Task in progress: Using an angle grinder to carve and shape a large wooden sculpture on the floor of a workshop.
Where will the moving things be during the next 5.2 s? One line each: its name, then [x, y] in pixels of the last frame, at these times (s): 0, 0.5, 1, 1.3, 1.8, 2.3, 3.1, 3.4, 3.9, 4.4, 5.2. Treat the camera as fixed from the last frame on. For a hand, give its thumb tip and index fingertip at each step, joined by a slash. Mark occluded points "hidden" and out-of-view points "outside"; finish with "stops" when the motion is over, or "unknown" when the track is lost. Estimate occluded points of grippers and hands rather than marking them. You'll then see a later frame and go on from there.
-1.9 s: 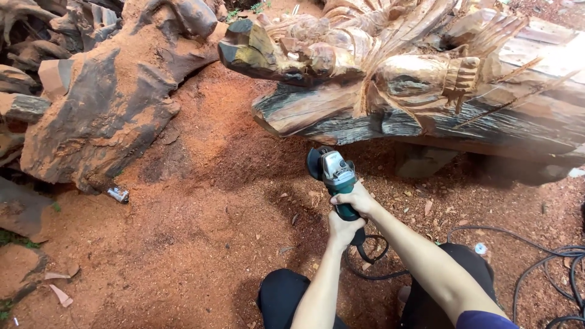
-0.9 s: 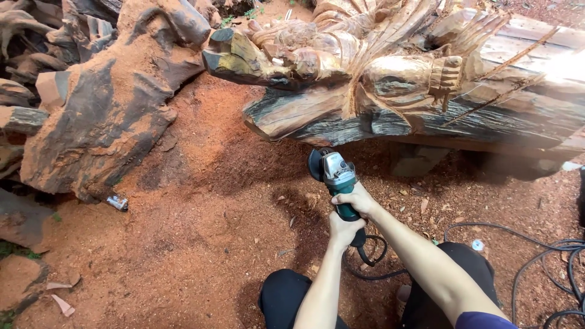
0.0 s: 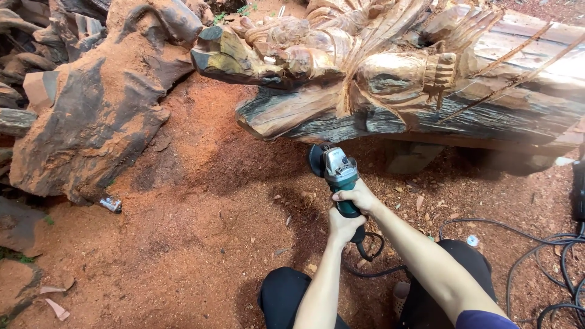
teal and silver corded angle grinder: [342, 178] [345, 174] [334, 182] [338, 180] [339, 181] [339, 192] [346, 187] [342, 190] [346, 184] [345, 188] [351, 183]
left hand: [364, 219]/[354, 207] [363, 217]/[354, 205] [359, 221]/[350, 210] [360, 221]/[350, 209] [360, 223]/[351, 212] [362, 231]/[353, 221] [366, 228]/[358, 218] [364, 230]/[357, 220] [365, 226]/[355, 215] [368, 228]/[359, 218] [371, 226]/[362, 215]
right hand: [327, 199]/[333, 188] [331, 193]/[339, 181] [322, 203]/[327, 190] [324, 201]/[331, 188] [325, 201]/[332, 188] [327, 211]/[333, 197] [331, 208]/[338, 194] [330, 210]/[335, 197] [334, 206]/[339, 194] [334, 209]/[338, 196] [339, 205]/[345, 191]

